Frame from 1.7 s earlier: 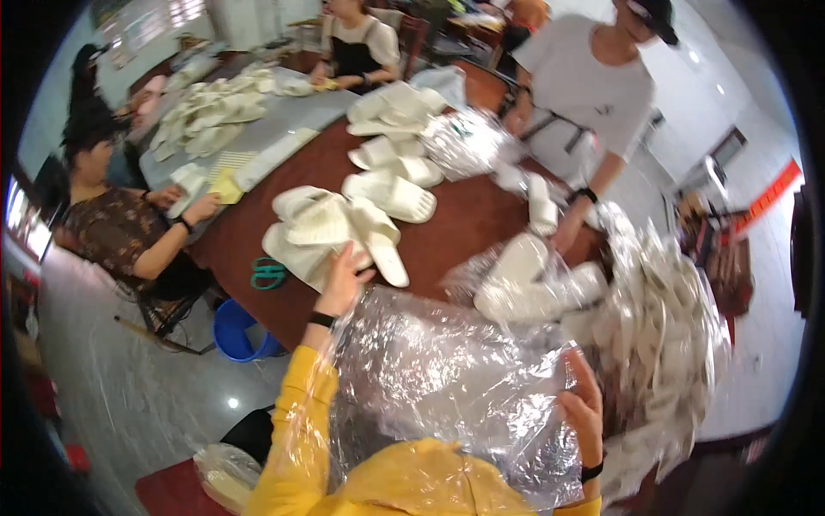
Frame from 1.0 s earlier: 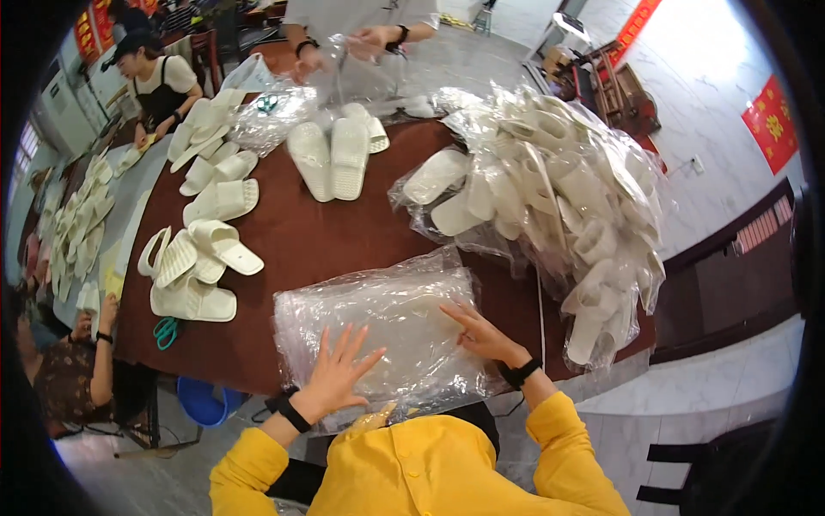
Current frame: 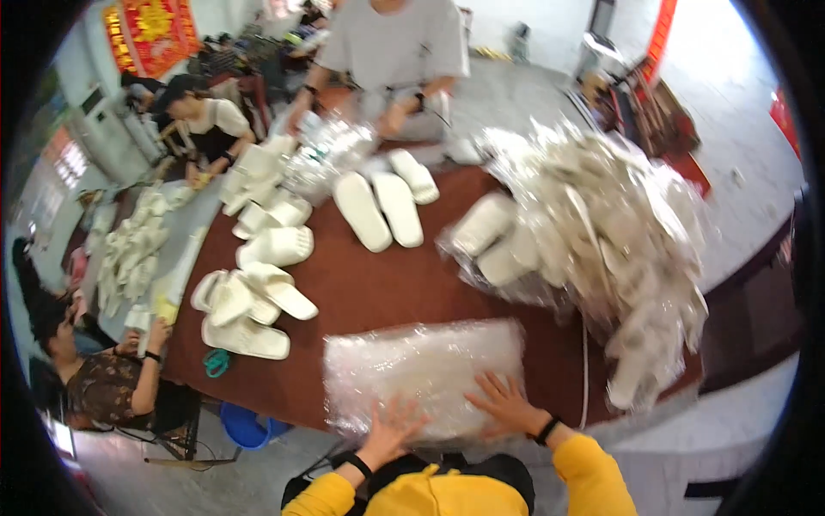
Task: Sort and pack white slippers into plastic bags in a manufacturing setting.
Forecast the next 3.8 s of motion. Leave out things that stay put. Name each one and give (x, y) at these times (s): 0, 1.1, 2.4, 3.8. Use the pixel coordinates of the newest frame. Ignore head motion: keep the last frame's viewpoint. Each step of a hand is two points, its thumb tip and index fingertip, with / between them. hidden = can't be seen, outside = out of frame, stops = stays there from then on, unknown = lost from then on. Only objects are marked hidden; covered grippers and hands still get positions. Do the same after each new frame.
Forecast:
clear plastic bag: (647, 342) (647, 342) (637, 336) (410, 363)
pair of white slippers: (644, 339) (644, 339) (632, 332) (402, 366)
left hand: (409, 454)/(429, 418) (397, 432)/(422, 423) (390, 397)/(394, 366) (316, 375)/(333, 359)
right hand: (482, 438)/(466, 395) (474, 451)/(448, 416) (622, 329)/(623, 329) (461, 358)/(459, 360)

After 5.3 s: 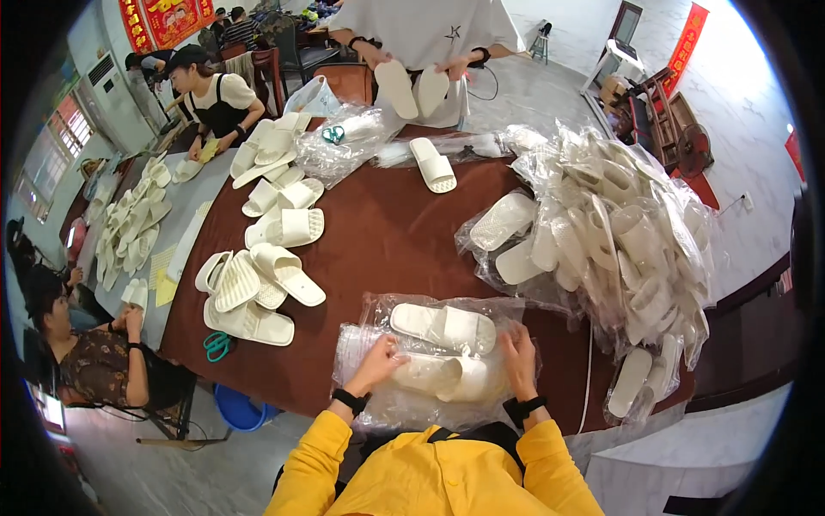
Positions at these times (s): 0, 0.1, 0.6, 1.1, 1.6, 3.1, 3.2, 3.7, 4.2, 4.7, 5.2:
clear plastic bag: (442, 351) (443, 351) (441, 352) (446, 383) (442, 378) (429, 377) (426, 372) (434, 373) stops
pair of white slippers: (441, 351) (440, 350) (424, 340) (347, 397) (368, 391) (440, 400) (440, 400) (440, 400) (438, 385) (432, 382) (425, 373)
thin white string: hidden hidden hidden hidden hidden hidden hidden hidden (528, 364) (580, 364) hidden
left hand: (413, 365)/(408, 353) (406, 344)/(397, 330) (385, 314)/(385, 310) (287, 373)/(301, 368) (315, 381)/(314, 372) (394, 446)/(374, 420) (382, 441)/(360, 416) (338, 422)/(344, 419) (392, 398)/(379, 368) (437, 406)/(441, 369) (443, 376)/(464, 361)
right hand: (512, 334)/(515, 326) (503, 335)/(507, 327) (487, 345)/(491, 338) (521, 378)/(546, 347) (484, 433)/(472, 389) (474, 436)/(484, 401) (464, 438)/(474, 402) (545, 369)/(542, 363) (531, 369)/(529, 369) (640, 366)/(636, 363) (715, 382)/(716, 369)

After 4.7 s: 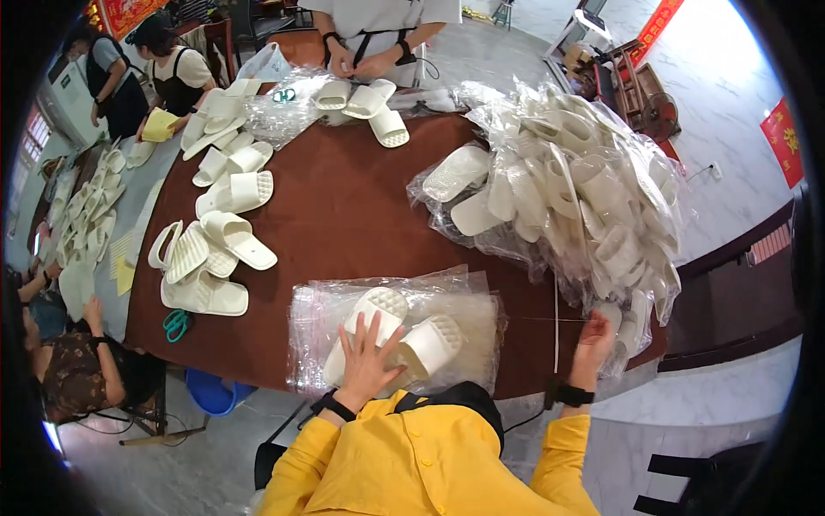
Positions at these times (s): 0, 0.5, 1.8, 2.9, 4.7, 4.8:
pair of white slippers: (393, 342) (386, 334) (375, 339) stops
thin white string: (548, 319) hidden (388, 380) (383, 370) (372, 293) (369, 292)
left hand: (403, 368)/(403, 328) (406, 337)/(426, 319) (353, 429)/(344, 424) (361, 386)/(353, 385) (372, 360)/(364, 359) (372, 359)/(365, 358)
right hand: (611, 320)/(606, 317) (695, 334)/(696, 320) (424, 369)/(416, 363) (407, 389)/(410, 355) (384, 294)/(379, 284) (376, 294)/(371, 284)

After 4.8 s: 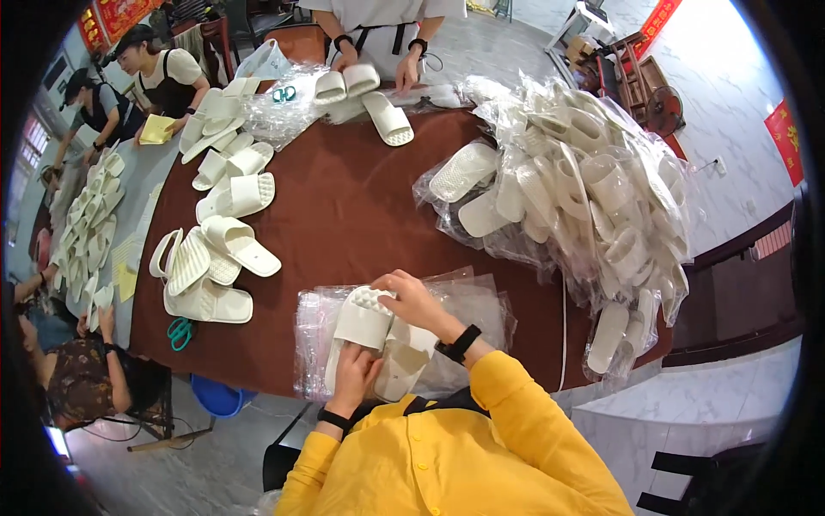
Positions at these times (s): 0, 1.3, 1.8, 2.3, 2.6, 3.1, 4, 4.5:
thin white string: (375, 294) (394, 312) (399, 314) (404, 326) (401, 329) (401, 330) (409, 329) (410, 329)
left hand: (379, 362)/(372, 361) (392, 319)/(391, 308) (386, 317)/(388, 314) (393, 330)/(395, 326) (395, 332)/(397, 328) (395, 334)/(397, 330) (403, 334)/(403, 330) (408, 335)/(406, 333)
right hand: (383, 297)/(377, 286) (398, 319)/(399, 311) (411, 315)/(413, 306) (413, 328)/(418, 321) (408, 329)/(416, 323) (406, 332)/(412, 325) (413, 331)/(416, 326) (415, 333)/(419, 327)

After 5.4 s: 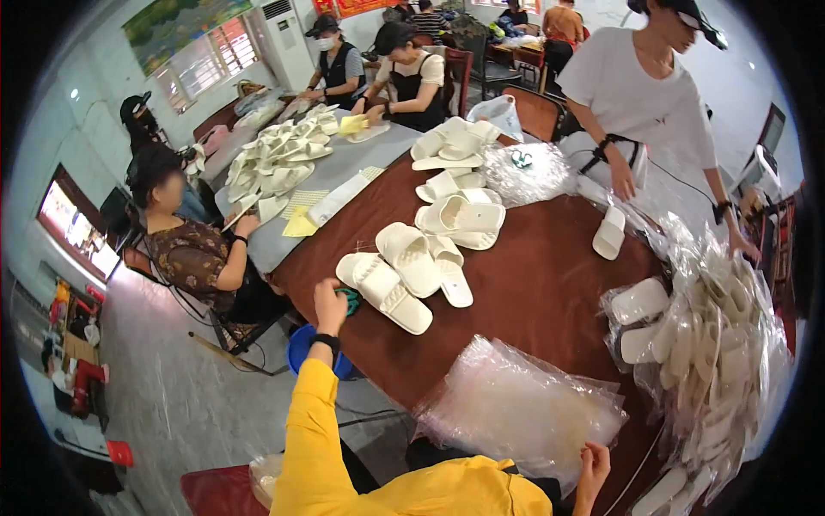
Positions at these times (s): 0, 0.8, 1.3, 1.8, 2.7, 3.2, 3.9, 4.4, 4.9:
teal scissors: (347, 301) (361, 368) (346, 490) (343, 480) hidden hidden hidden hidden hidden
clear plastic bag: hidden hidden hidden hidden hidden hidden (713, 343) (663, 293) (738, 320)
pair of white slippers: hidden hidden hidden hidden hidden hidden (696, 353) (605, 319) (543, 336)
left hand: (341, 292)/(337, 281) (360, 368)/(364, 372) (352, 489)/(351, 496) (353, 480)/(346, 487) (456, 468)/(488, 441) (436, 445)/(478, 433) (485, 428)/(498, 414) (498, 409)/(505, 395) (499, 368)/(491, 344)
right hand: (587, 449)/(585, 446) (542, 452)/(540, 427) (532, 459)/(536, 417) (546, 460)/(557, 416) (504, 462)/(514, 422) (523, 481)/(539, 451) (704, 355)/(710, 335) (743, 241)/(723, 226) unknown

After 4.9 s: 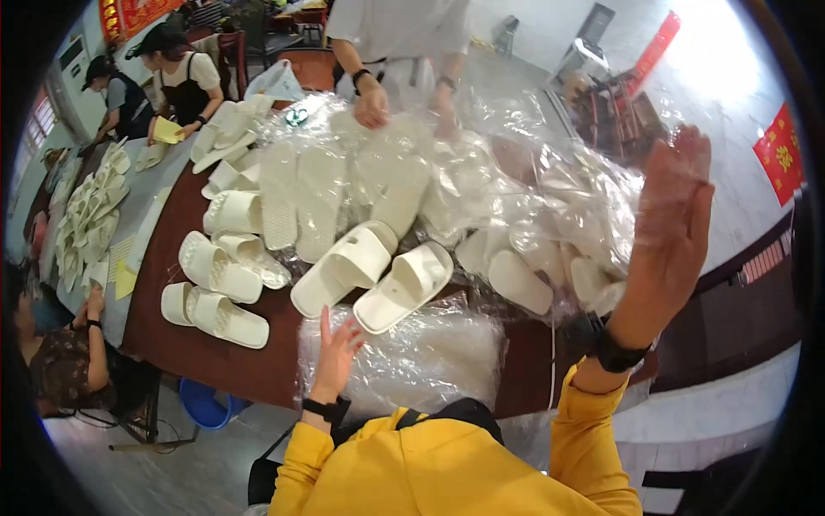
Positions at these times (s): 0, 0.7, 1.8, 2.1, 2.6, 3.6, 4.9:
clear plastic bag: (567, 181) (471, 355) (408, 362) stops
pair of white slippers: (374, 277) (374, 277) (374, 277) (374, 277) (374, 277) (373, 268) (224, 390)
left hand: (343, 330)/(329, 309) (367, 358)/(357, 325) (347, 423)/(346, 394) (344, 415)/(376, 398) (353, 410)/(363, 385) (376, 258)/(377, 253) (226, 419)/(211, 385)
right hand: (712, 198)/(704, 140) (508, 399)/(518, 380) (438, 431)/(424, 383) (447, 415)/(438, 385) (481, 338)/(478, 332) (624, 381)/(621, 378) (631, 367)/(630, 360)

